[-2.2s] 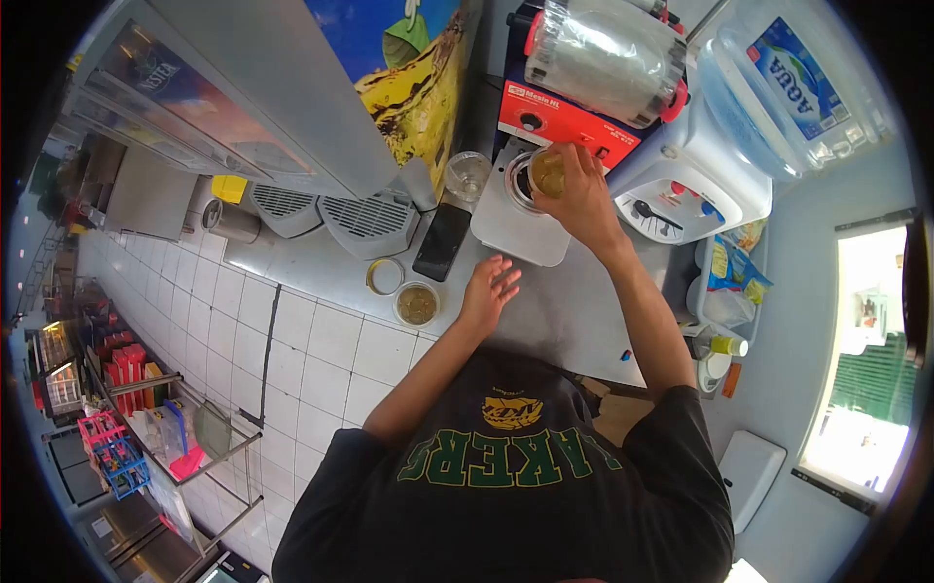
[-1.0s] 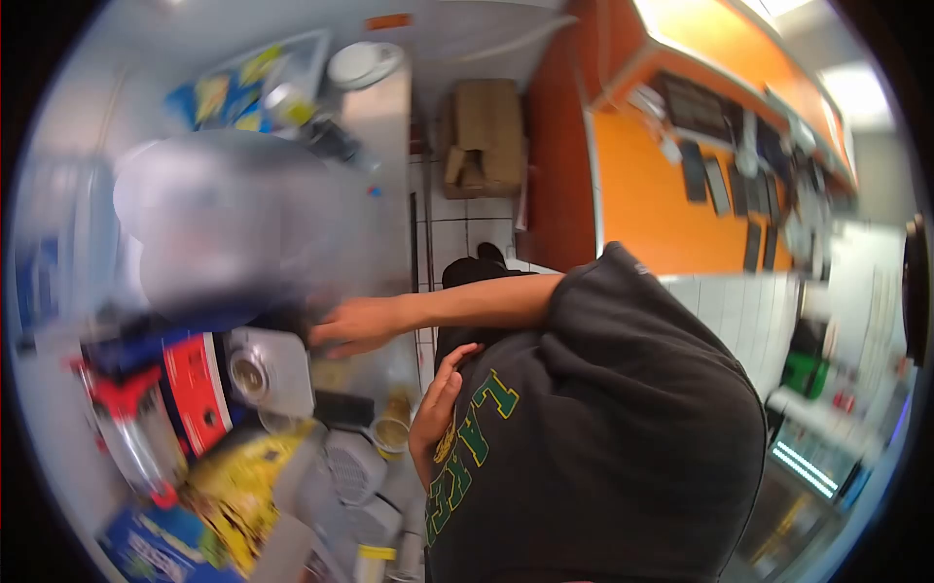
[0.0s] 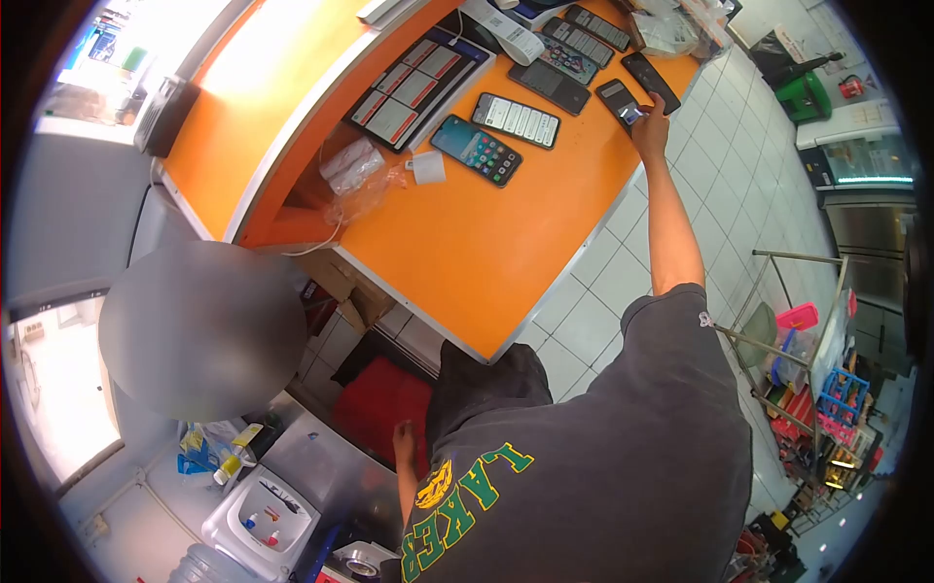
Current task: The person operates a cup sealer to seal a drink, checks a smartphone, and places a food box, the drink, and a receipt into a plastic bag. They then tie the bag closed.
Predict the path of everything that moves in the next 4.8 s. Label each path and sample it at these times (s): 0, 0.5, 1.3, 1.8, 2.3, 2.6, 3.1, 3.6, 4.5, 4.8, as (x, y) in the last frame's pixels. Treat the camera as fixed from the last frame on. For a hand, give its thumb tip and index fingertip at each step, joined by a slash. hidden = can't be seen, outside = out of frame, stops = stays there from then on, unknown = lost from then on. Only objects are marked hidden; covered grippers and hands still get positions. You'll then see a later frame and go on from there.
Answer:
left hand: (408, 421)/(410, 420) (406, 405)/(407, 405) (417, 400)/(418, 401) (412, 402)/(413, 402) (416, 400)/(418, 401) (411, 402)/(412, 402) (402, 415)/(423, 422) (424, 429)/(439, 427) (460, 523)/(468, 537) (479, 519)/(482, 529)
right hand: (643, 117)/(650, 93) (644, 114)/(645, 89) (607, 117)/(626, 82) (545, 134)/(533, 101) (529, 115)/(509, 85) (505, 110)/(482, 82) (502, 104)/(480, 80) (372, 387)/(379, 380) (349, 563)/(351, 555) outside

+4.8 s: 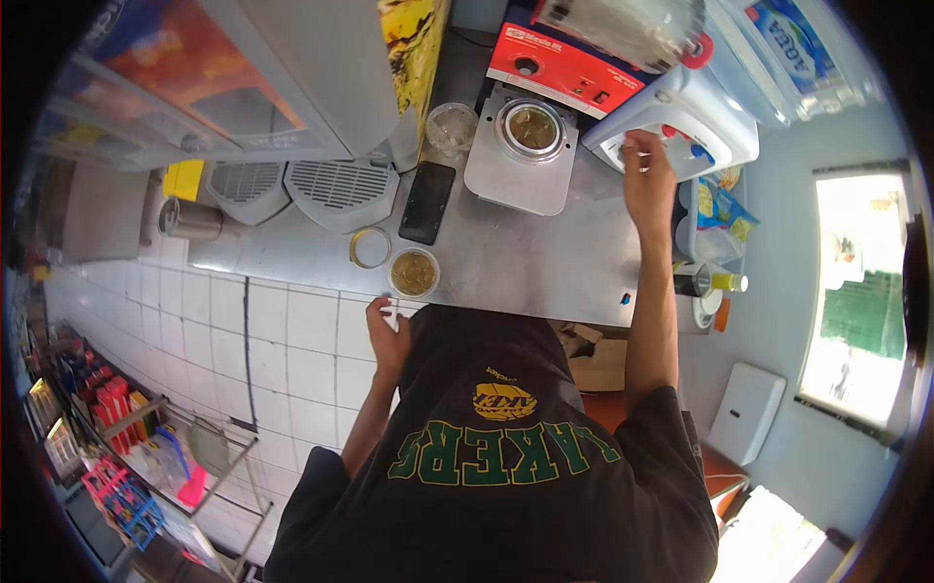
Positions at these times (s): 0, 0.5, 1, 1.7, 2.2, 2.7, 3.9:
metal sliding tray of the cup sealer: (521, 166) (514, 165) (528, 131) (525, 82) (528, 88) (534, 92) hidden
roll of clear sealing film: (620, 22) (620, 22) (620, 22) (622, 10) (587, 51) (596, 35) (599, 29)
left hand: (403, 314)/(386, 298) (514, 220)/(516, 213) (529, 168)/(536, 174) (540, 114)/(544, 119) (540, 118)/(543, 121) (541, 117)/(542, 123) (537, 122)/(542, 129)
right hand: (631, 142)/(630, 136) (753, 13)/(763, 3) outside outside (635, 1)/outside outside (648, 2)/outside

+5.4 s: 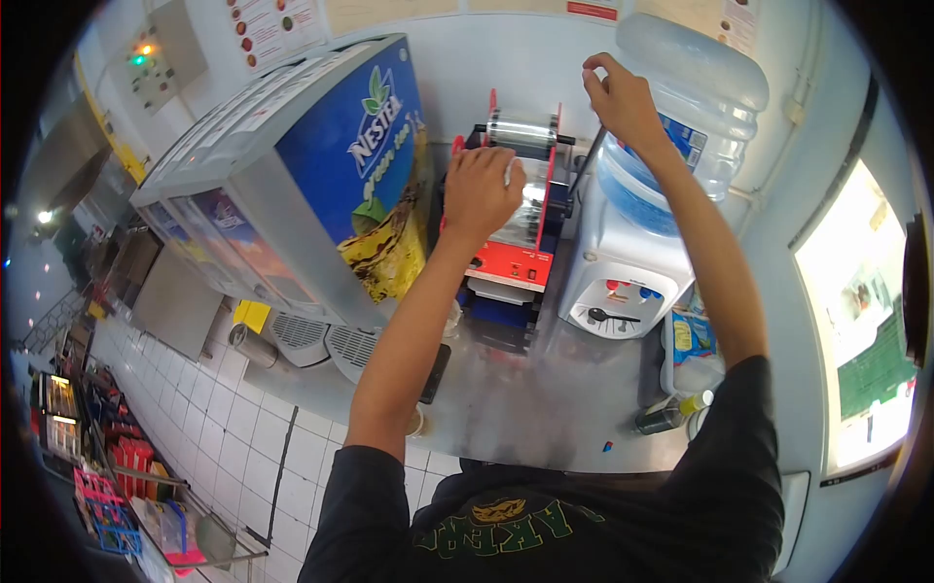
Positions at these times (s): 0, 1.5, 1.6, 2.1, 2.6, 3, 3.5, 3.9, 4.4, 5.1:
cup sealer lever with black grip: (591, 153) (567, 268) (570, 265) hidden hidden hidden hidden hidden (547, 260) (582, 135)
roll of clear sealing film: (511, 201) (487, 197) stops
left hand: (516, 165)/(512, 154) (515, 161)/(507, 155) (514, 161)/(505, 154) (576, 337)/(573, 311) outside outside outside outside outside (502, 301)/(497, 301)
right hand: (588, 74)/(588, 69) (574, 310)/(586, 290) (571, 309)/(588, 282) (604, 274)/(597, 249) (518, 252)/(508, 236) (497, 315)/(490, 294) (472, 353)/(464, 331) (488, 338)/(479, 316) (566, 257)/(565, 240) (586, 81)/(584, 66)

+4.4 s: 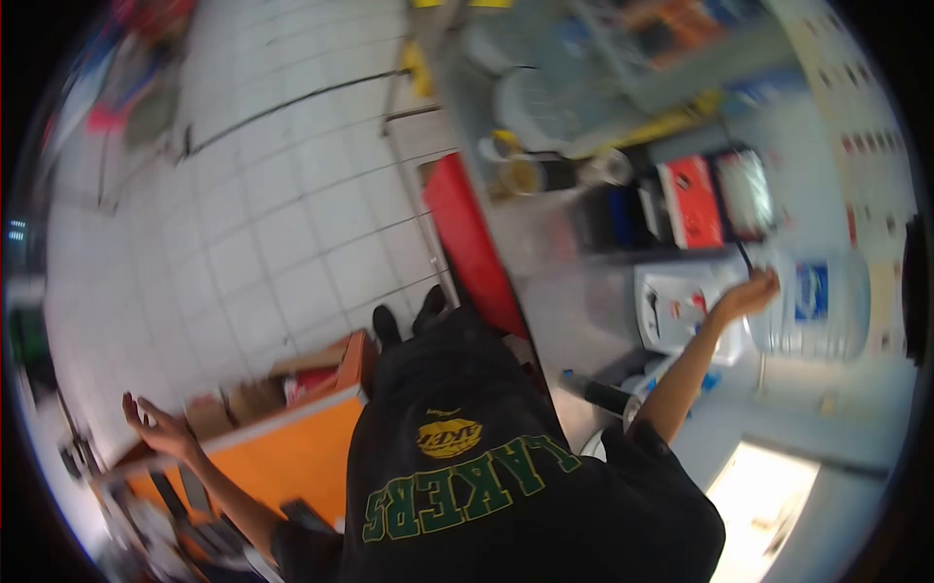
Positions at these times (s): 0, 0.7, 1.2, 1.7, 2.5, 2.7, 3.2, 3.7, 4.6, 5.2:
metal sliding tray of the cup sealer: (651, 208) (665, 216) (651, 213) (641, 214) (627, 214) (626, 214) (643, 216) stops
cup sealer lever with black grip: (746, 258) (789, 247) (788, 244) (807, 226) (807, 226) (807, 226) (807, 226) hidden hidden hidden
left hand: (137, 400)/(125, 394) (662, 226)/(650, 220) (649, 210)/(648, 216) (628, 215)/(629, 220) (610, 215)/(609, 222) (613, 218)/(610, 224) (647, 180)/(650, 166) (666, 175)/(661, 175) (650, 217)/(660, 203) (659, 231)/(663, 186)
right hand: (768, 274)/(768, 267) (823, 244)/(829, 240) (818, 227)/(823, 221) (735, 244)/(732, 245) (657, 224)/(653, 225) (666, 225)/(662, 223) (671, 232)/(670, 226) (649, 244)/(637, 230) (636, 235)/(630, 219) (645, 244)/(636, 223)

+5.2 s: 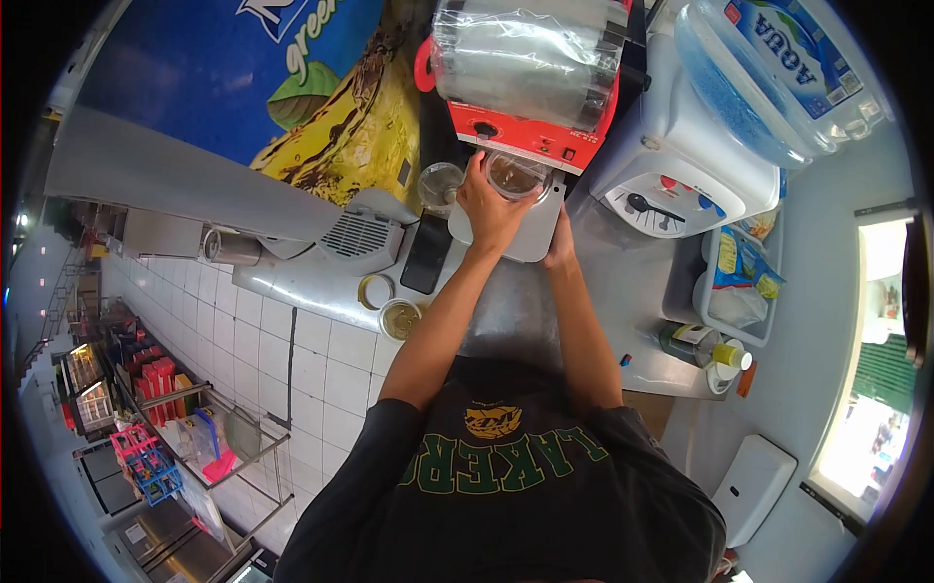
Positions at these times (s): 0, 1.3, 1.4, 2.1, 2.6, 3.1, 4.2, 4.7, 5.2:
clear plastic cup of tea: (515, 175) (523, 239) (529, 263) (512, 360) (485, 338) (475, 330) (608, 310) (593, 314) (599, 316)
left hand: (541, 191)/(483, 151) (540, 275)/(490, 203) (548, 307)/(497, 227) (523, 423)/(452, 325) (507, 383)/(417, 318) (489, 383)/(389, 303) (600, 344)/(600, 279) (425, 357)/(385, 312) (408, 365)/(391, 347)
right hand: (559, 194)/(528, 187) (509, 317)/(501, 325) (494, 327)/(497, 335) (538, 346)/(539, 334) (449, 364)/(472, 311) (494, 381)/(500, 315) (584, 331)/(611, 291) (581, 296)/(599, 270) (403, 345)/(378, 297)

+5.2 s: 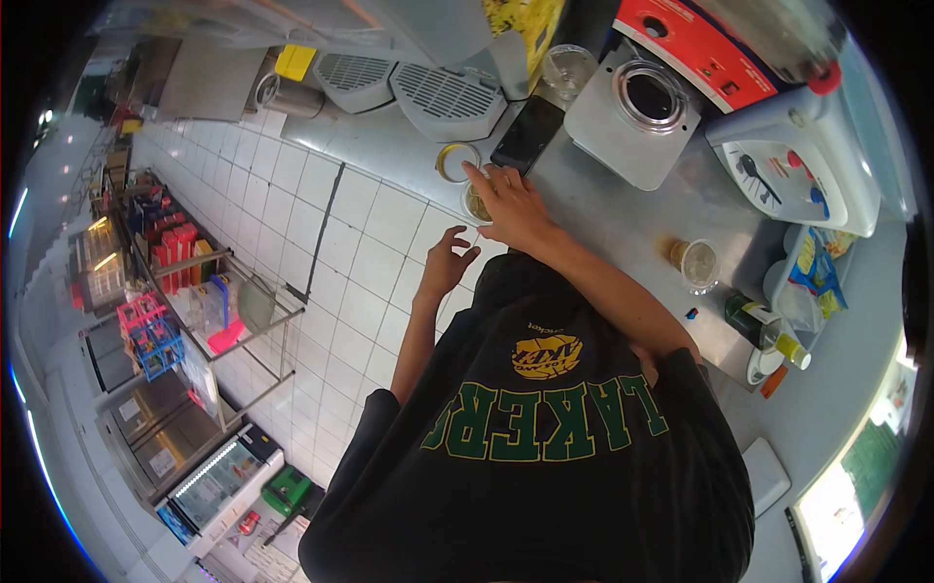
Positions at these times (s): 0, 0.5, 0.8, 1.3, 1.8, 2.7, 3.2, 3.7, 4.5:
clear plastic cup of tea: (480, 201) (502, 203) (573, 171) (663, 83) (646, 87) (646, 89) stops
roll of clear sealing film: (773, 36) (773, 36) (773, 36) (773, 36) (773, 36) (773, 36) (773, 36) (757, 1) outside
left hand: (478, 252)/(463, 228) (460, 326)/(458, 340) (455, 293)/(465, 305) (459, 292)/(465, 301) (459, 289)/(466, 295) (462, 283)/(463, 289) (666, 99)/(663, 87) unknown
right hand: (486, 227)/(474, 165) (503, 231)/(485, 159) (561, 203)/(581, 102) (649, 97)/(689, 48) (629, 100)/(667, 59) (631, 100)/(675, 70) (687, 93)/(692, 100) (704, 89)/(699, 100) (654, 221)/(649, 214)

